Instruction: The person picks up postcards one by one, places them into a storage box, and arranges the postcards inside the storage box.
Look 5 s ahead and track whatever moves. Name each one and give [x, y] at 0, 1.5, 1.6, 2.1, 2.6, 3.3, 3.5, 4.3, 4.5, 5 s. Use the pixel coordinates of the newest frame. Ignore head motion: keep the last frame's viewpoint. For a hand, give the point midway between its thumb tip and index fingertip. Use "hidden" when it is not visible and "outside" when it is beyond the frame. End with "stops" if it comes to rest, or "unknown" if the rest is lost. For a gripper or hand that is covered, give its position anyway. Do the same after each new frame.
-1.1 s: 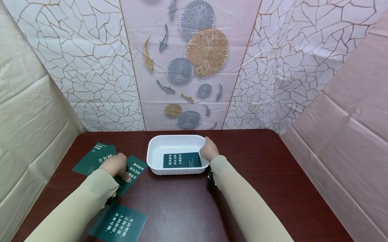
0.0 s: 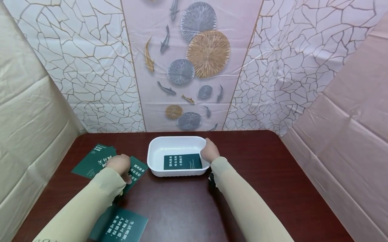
green postcard with three lines of white text: [132, 175] [126, 176] [126, 176] [123, 164] [125, 142] [161, 136] [165, 138] [174, 151] [175, 153] [179, 158]
left hand: [132, 172] [128, 168] [128, 167] [125, 155] [123, 132] [157, 126] [164, 127] [174, 142] [176, 144] [180, 151]

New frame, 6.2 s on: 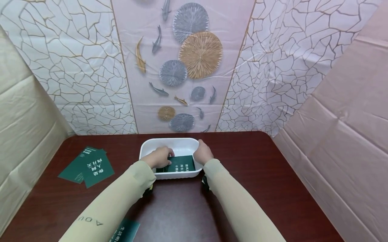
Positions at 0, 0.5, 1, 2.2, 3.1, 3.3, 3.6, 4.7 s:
green postcard with large white characters: [97, 168] [97, 168] [97, 168] [97, 168] [98, 168] [98, 168] [100, 166] [104, 162]
left hand: [177, 160] [174, 160] [172, 156] [95, 159] stops

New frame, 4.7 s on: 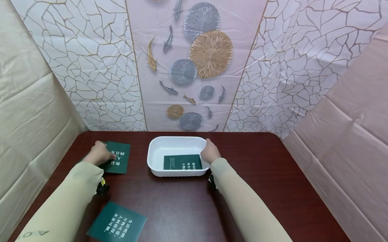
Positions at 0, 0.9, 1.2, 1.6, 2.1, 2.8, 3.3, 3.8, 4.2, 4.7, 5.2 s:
green postcard with large white characters: [115, 157] [129, 134] [140, 128] [160, 135] [173, 146] [181, 156] [182, 159] [183, 161] stops
left hand: [113, 150] [128, 124] [137, 120] [157, 126] [176, 135] [181, 147] [182, 152] [183, 156] stops

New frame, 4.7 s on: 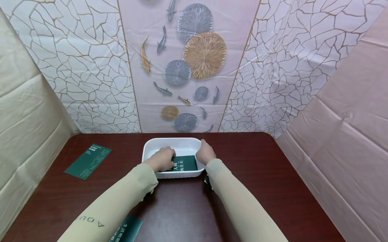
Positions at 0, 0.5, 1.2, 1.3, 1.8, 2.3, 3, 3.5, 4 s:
left hand: [179, 159] [178, 159] [160, 142] [152, 139] [116, 147] [95, 155] [88, 158] stops

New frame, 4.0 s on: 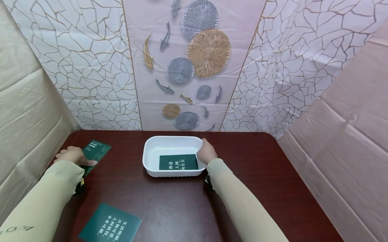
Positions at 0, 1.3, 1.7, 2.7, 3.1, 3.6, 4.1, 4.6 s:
green postcard with fine print: [92, 156] [99, 145] [116, 129] [167, 141] [174, 147] [176, 151] [178, 159] [177, 161]
left hand: [86, 155] [98, 138] [111, 124] [166, 134] [174, 139] [175, 144] [174, 150] [173, 155]

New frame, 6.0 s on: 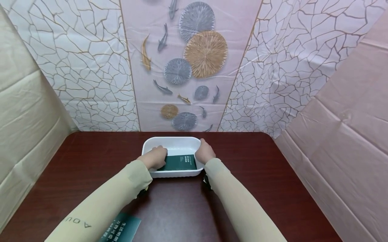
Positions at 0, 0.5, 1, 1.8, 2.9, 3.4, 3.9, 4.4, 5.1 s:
left hand: [170, 160] [170, 160] [164, 152] [137, 204] [125, 215] [124, 216] [120, 220] stops

